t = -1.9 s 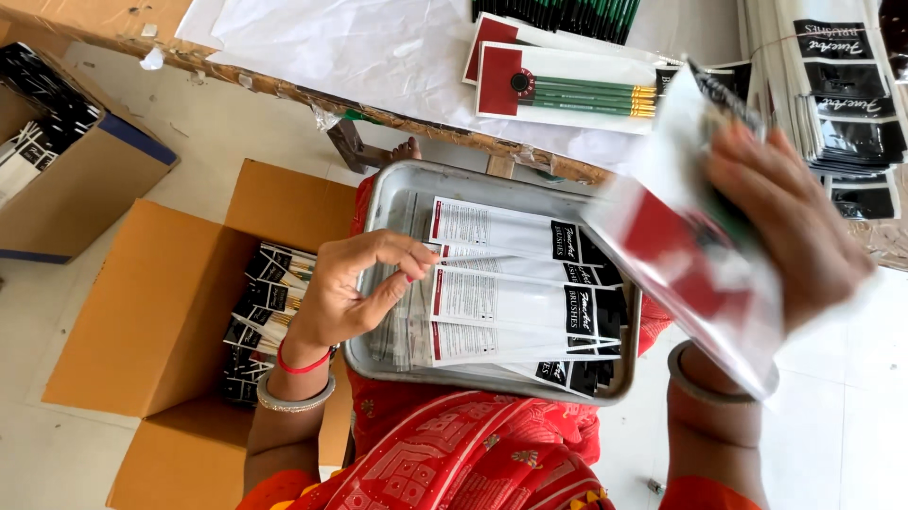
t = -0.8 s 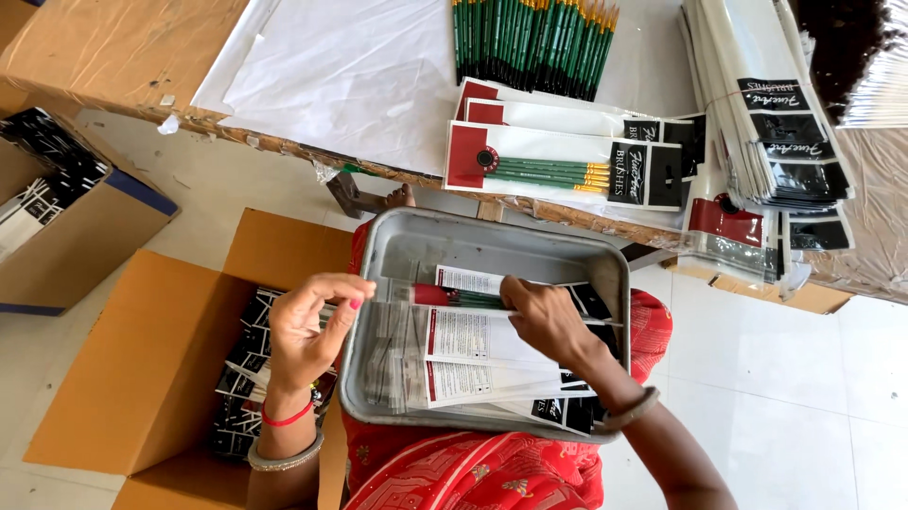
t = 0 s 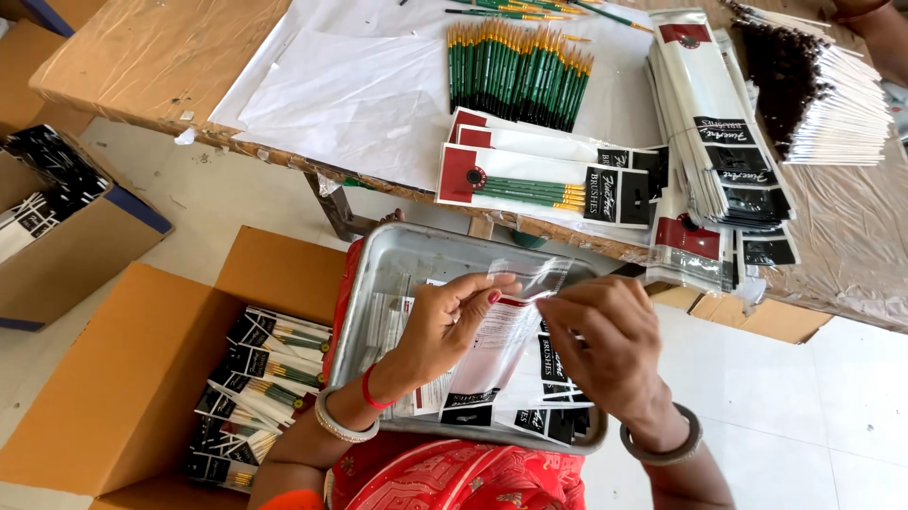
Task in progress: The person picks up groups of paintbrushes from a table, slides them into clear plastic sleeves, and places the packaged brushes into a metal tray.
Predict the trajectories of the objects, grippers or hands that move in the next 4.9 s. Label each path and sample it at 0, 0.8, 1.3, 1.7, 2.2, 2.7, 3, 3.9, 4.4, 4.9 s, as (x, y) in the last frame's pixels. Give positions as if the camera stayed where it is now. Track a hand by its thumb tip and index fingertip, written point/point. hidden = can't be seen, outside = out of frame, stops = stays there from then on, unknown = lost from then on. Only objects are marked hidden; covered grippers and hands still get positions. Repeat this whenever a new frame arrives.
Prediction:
clear packet of green paintbrushes: (490, 347) (482, 352) (488, 366) (479, 360) (580, 365) (565, 155) stops
left hand: (495, 296)/(511, 282) (479, 309)/(494, 281) (470, 328)/(475, 318) (452, 333)/(463, 329) (420, 326)/(417, 327) (389, 331)/(383, 332) (388, 333)/(384, 334) (505, 294)/(517, 282) (520, 324)/(534, 299) (488, 311)/(502, 278)
right hand: (549, 306)/(563, 289) (621, 319)/(612, 300) (549, 321)/(550, 320) (533, 342)/(529, 336) (566, 375)/(542, 356) (500, 343)/(497, 322) (496, 364)/(493, 326) (544, 319)/(574, 285) (536, 301)/(540, 282) (591, 329)/(585, 301)

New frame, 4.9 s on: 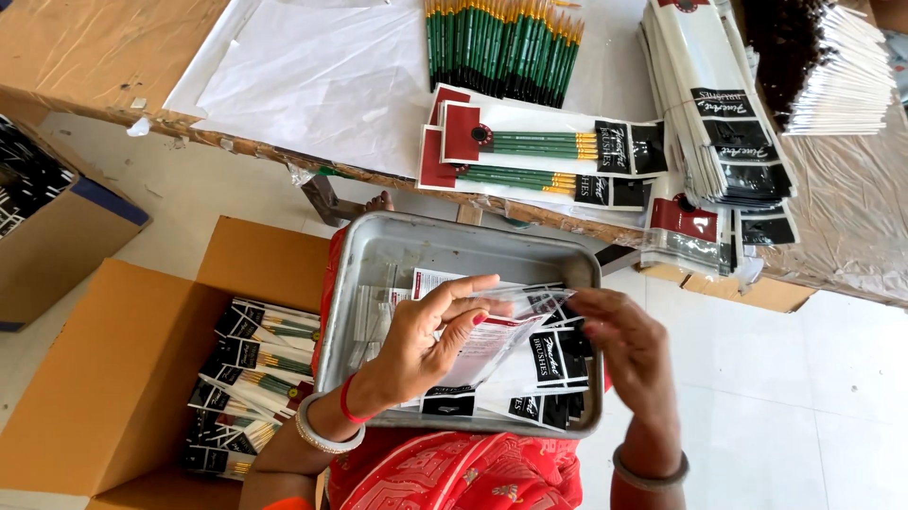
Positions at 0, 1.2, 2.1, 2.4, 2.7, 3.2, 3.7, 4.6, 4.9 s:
clear packet of green paintbrushes: (478, 354) (478, 355) (553, 116) stops
clear packet of green paintbrushes: hidden hidden (509, 315) (510, 316) (508, 315) (507, 346) (512, 336) (500, 348) (508, 342)
left hand: (481, 314)/(496, 279) (442, 335)/(446, 334) (372, 320)/(368, 328) (370, 321)/(366, 327) (366, 318)/(364, 324) (462, 326)/(472, 288) (527, 297)/(545, 278) (499, 306)/(515, 264) (505, 309)/(519, 273)
right hand: (592, 326)/(585, 297) (508, 365)/(505, 331) (507, 300)/(509, 277) (506, 322)/(507, 289) (500, 332)/(498, 302) (503, 361)/(500, 351) (548, 304)/(554, 280) (709, 347)/(699, 333) (578, 332)/(577, 309)

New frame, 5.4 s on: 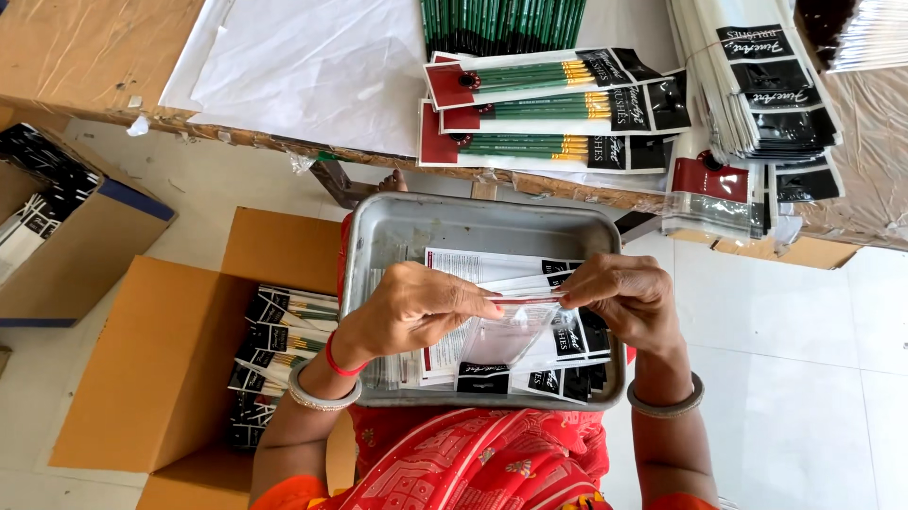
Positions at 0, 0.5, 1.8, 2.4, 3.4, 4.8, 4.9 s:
clear packet of green paintbrushes: (499, 337) (494, 336) (533, 36) stops
clear packet of green paintbrushes: (504, 269) (504, 269) (508, 265) (484, 325) (501, 331) (492, 332) (494, 329)
left hand: (477, 307)/(489, 302) (475, 311)/(471, 301) (365, 285)/(366, 288) (484, 290)/(497, 263) (504, 306)/(527, 263) (489, 288)/(501, 266) (483, 290)/(488, 279)
right hand: (574, 296)/(571, 298) (560, 301)/(565, 289) (505, 273)/(508, 259) (495, 329)/(493, 313) (725, 253)/(724, 244) (554, 297)/(550, 277) (551, 294)/(550, 285)

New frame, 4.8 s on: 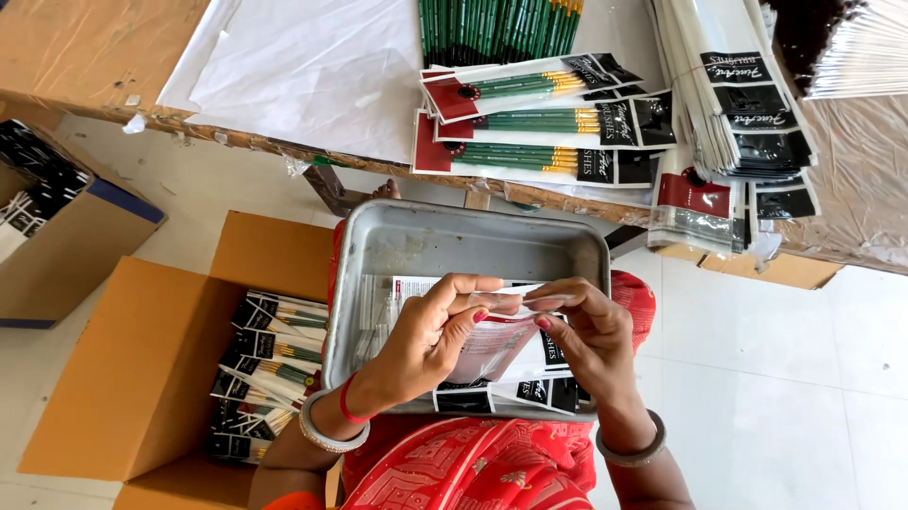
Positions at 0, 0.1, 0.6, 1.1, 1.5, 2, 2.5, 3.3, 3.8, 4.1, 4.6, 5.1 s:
clear packet of green paintbrushes: (485, 351) (488, 349) (492, 349) (488, 343) (550, 83) (551, 60) (552, 36) stops
clear packet of green paintbrushes: (498, 324) (498, 324) (498, 324) (498, 324) (498, 324) (498, 324) (499, 336) (511, 302) (519, 316) (514, 321) (502, 307) (488, 327)
left hand: (483, 307)/(496, 285) (477, 309)/(482, 297) (460, 324)/(472, 321) (442, 311)/(442, 310) (380, 299)/(378, 301) (373, 311)/(372, 315) (352, 302)/(353, 302) (510, 293)/(515, 275) (535, 269)/(550, 258) (544, 278)/(561, 239) (498, 272)/(520, 241) (480, 293)/(481, 284)
right hand: (547, 317)/(543, 297) (544, 314)/(543, 304) (553, 319)/(544, 319) (508, 354)/(501, 337) (577, 168)/(586, 123) (529, 342)/(517, 298) (548, 347)/(546, 335) (496, 348)/(500, 324) (580, 281)/(616, 249) (550, 274)/(549, 242) (722, 248)/(718, 237) (533, 296)/(535, 287)

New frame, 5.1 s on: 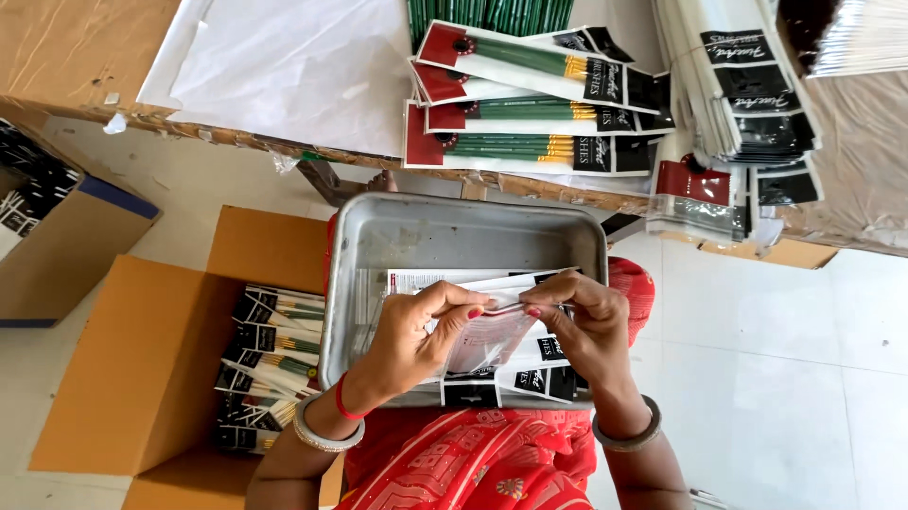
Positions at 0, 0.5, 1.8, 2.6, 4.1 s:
clear packet of green paintbrushes: (485, 347) (484, 352) (538, 84) stops
clear packet of green paintbrushes: (496, 303) (496, 303) (496, 303) (508, 316) (478, 367)
left hand: (476, 311)/(477, 302) (451, 327)/(464, 325) (361, 316)/(360, 325) (365, 301)/(368, 306) (515, 305)/(530, 273)
right hand: (530, 311)/(532, 302) (555, 325)/(535, 323) (503, 313)/(501, 285) (510, 323)/(511, 293) (523, 305)/(516, 273)

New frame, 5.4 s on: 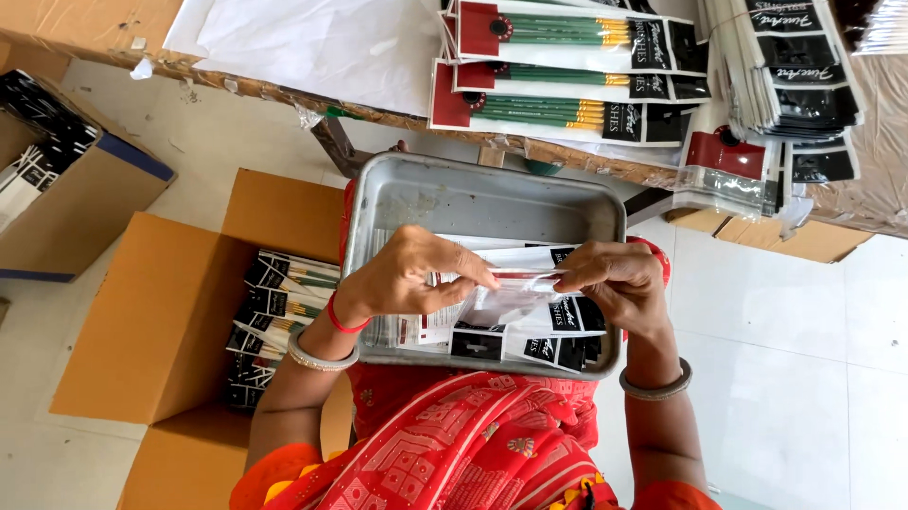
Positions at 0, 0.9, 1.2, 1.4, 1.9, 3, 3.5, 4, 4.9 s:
clear packet of green paintbrushes: (499, 305) (612, 168) (582, 40) stops
clear packet of green paintbrushes: hidden (521, 277) (521, 277) (520, 268) (514, 273) (540, 312) (514, 307) (508, 315) (732, 237)
left hand: (473, 283)/(490, 283) (410, 273)/(407, 277) (384, 266)/(383, 268) (381, 261)/(379, 264) (366, 242)/(365, 236) (545, 275)/(566, 251) (510, 260)/(525, 242) (481, 287)/(497, 284) (409, 260)/(414, 264)
right hand: (573, 280)/(566, 282) (631, 152)/(646, 116) (514, 292)/(505, 257) (509, 294)/(501, 253) (520, 282)/(515, 271) (629, 240)/(629, 224) (578, 274)/(578, 259) (576, 287)/(567, 287) (682, 183)/(678, 153)

